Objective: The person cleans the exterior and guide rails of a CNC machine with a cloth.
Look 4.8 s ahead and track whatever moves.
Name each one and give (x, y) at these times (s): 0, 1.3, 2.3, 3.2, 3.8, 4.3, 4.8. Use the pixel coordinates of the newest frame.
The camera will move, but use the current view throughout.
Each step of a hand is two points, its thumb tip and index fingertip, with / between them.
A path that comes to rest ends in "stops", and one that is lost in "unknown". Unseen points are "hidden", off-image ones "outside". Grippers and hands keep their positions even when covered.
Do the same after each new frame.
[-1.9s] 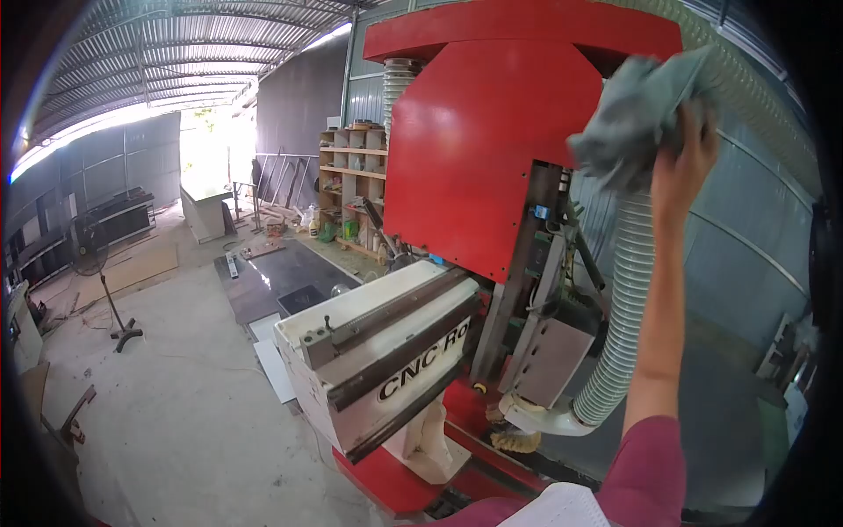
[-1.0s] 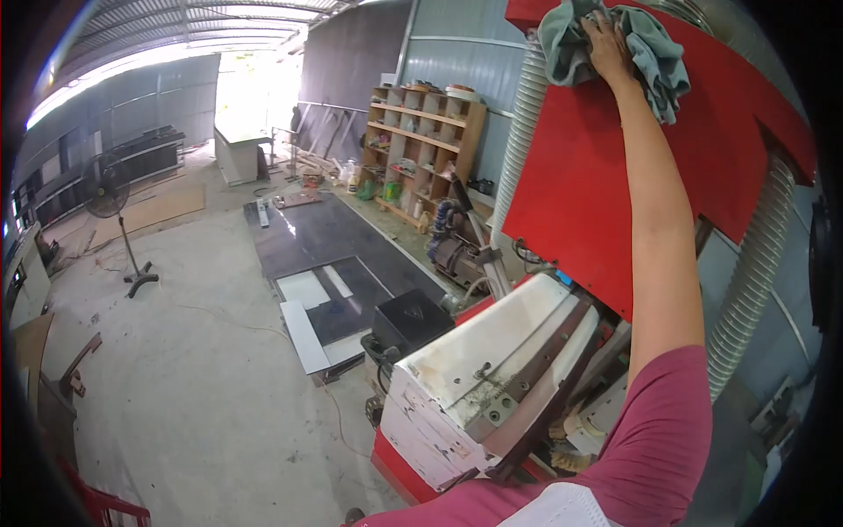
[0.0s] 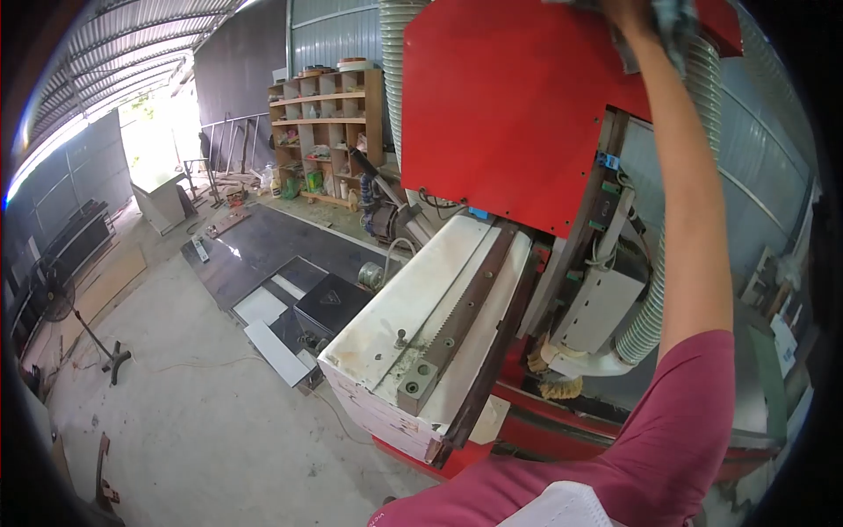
grey-blue cleaning cloth: (659, 24) outside (509, 216) (503, 253) (498, 278) (497, 420) (519, 395)
left hand: (344, 489)/(347, 492) (342, 507)/(345, 509) (333, 515)/(337, 518) unknown
right hand: outside outside (483, 236)/(471, 223) unknown

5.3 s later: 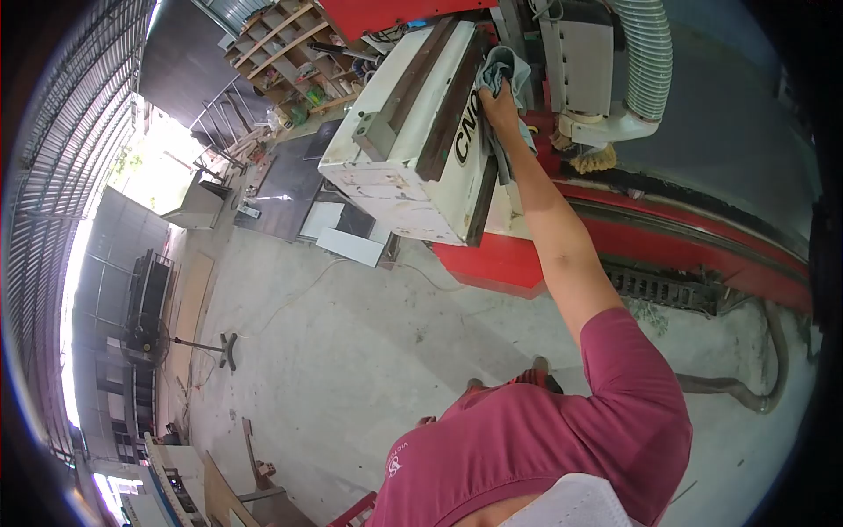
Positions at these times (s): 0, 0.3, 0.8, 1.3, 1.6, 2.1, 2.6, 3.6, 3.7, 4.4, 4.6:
grey-blue cleaning cloth: (503, 95) (484, 152) (407, 294) (380, 331) (327, 203) (317, 212) (341, 224) (512, 325) (539, 300) (495, 190) (522, 217)
left hand: (433, 416)/(435, 420) (418, 398)/(416, 395) (397, 351)/(429, 346) (368, 337)/(373, 316) (362, 342)/(370, 329) (397, 413)/(398, 414) (400, 420)/(405, 422) (388, 265)/(362, 234) (426, 243)/(387, 211) (450, 202)/(403, 207) (452, 192)/(411, 198)
right hand: (481, 88)/(503, 76) (464, 159)/(487, 127) (413, 318)/(430, 281) (383, 343)/(383, 314) (345, 227)/(324, 215) (336, 239)/(327, 234) (357, 249)/(350, 245) (528, 322)/(531, 301) (551, 304)/(556, 283) (518, 219)/(506, 198) (537, 231)/(524, 217)

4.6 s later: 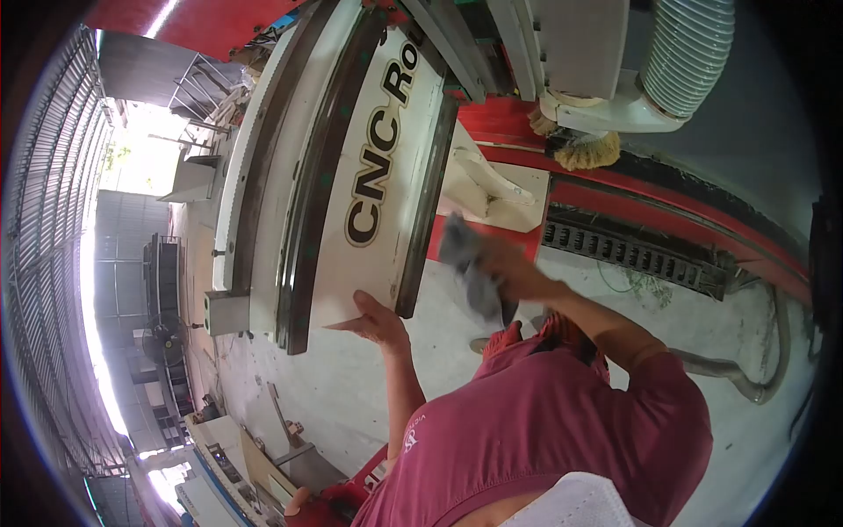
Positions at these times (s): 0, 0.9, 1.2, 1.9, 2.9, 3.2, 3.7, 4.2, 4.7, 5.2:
grey-blue cleaning cloth: (472, 266) (488, 150) (523, 188) (532, 241) (546, 241) (499, 268) (506, 298) (484, 256) (352, 250) (277, 258)
left hand: (356, 292)/(313, 300) (349, 295)/(317, 310) (354, 302)/(321, 317) (348, 309)/(319, 325) (361, 291)/(316, 305) (360, 358)/(317, 346) (451, 475)/(456, 477) (373, 421)/(375, 419) (321, 362)/(327, 363) (280, 253)/(288, 246)
right hand: (492, 280)/(472, 270) (496, 144)/(495, 135) (529, 179)/(526, 171) (546, 238)/(543, 222) (554, 237)/(555, 220) (502, 275)/(497, 265) (515, 290)/(515, 268) (481, 251)/(495, 237) (352, 248)/(358, 232) (268, 261)/(276, 253)

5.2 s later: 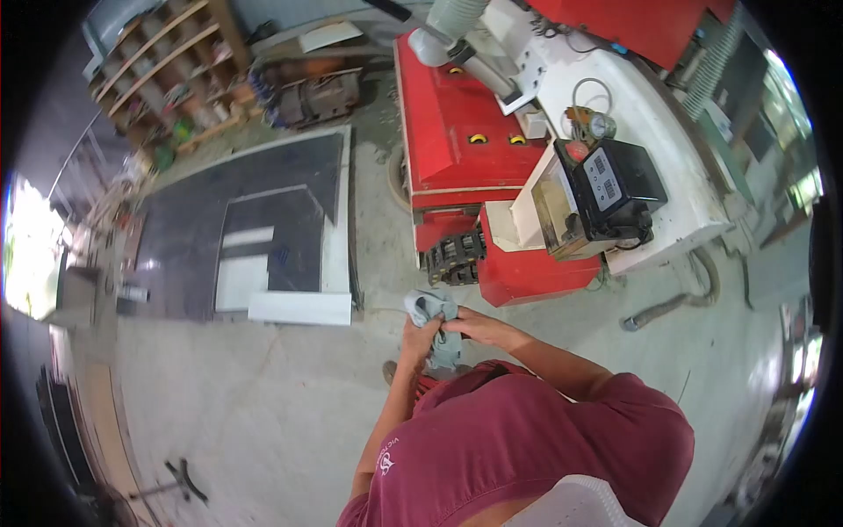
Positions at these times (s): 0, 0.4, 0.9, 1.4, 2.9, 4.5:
grey-blue cleaning cloth: (433, 325) (440, 208) (673, 77) (752, 301) outside (697, 40)
left hand: (439, 316)/(432, 307) (432, 199)/(439, 186) (672, 76)/(669, 49) (744, 298)/(767, 280) outside (793, 149)/(772, 90)
right hand: (444, 327)/(432, 318) (512, 306)/(514, 279) (587, 342)/(585, 328) (621, 324)/(618, 314) (574, 345)/(572, 334) (688, 55)/(685, 45)

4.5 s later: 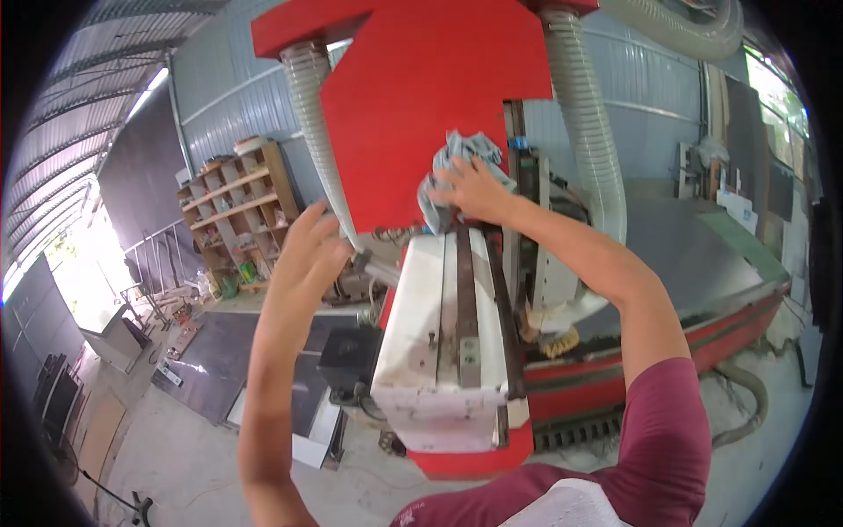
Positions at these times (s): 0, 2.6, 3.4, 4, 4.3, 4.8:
grey-blue cleaning cloth: (461, 171) hidden hidden hidden (478, 140) (540, 243)
left hand: (342, 244)/(321, 204) outside outside outside outside outside
right hand: (457, 198)/(435, 193) (344, 5)/outside (482, 32)/(474, 13) (582, 38)/(574, 18) (490, 150)/(460, 146) (570, 194)/(566, 150)

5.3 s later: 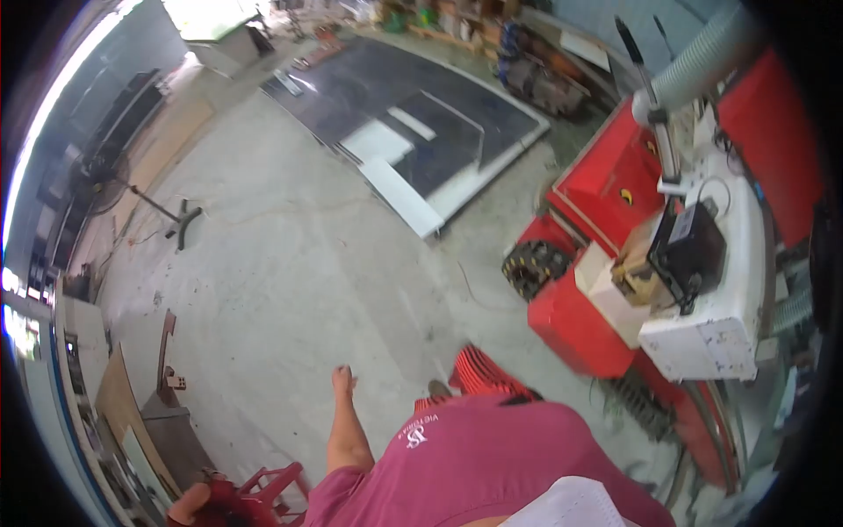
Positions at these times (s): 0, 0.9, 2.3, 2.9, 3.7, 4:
grey-blue cleaning cloth: (710, 285) (534, 243) (601, 239) (577, 188) (571, 204) (584, 179)
left hand: (348, 366)/(349, 366) (371, 243)/(370, 247) (441, 166)/(439, 170) (439, 163)/(437, 166) (415, 176)/(412, 179) (435, 160)/(433, 164)
right hand: (587, 424)/(597, 412) (543, 243)/(555, 236) (596, 230)/(614, 246) (574, 187)/(587, 193) (575, 211)/(588, 206) (584, 178)/(588, 169)

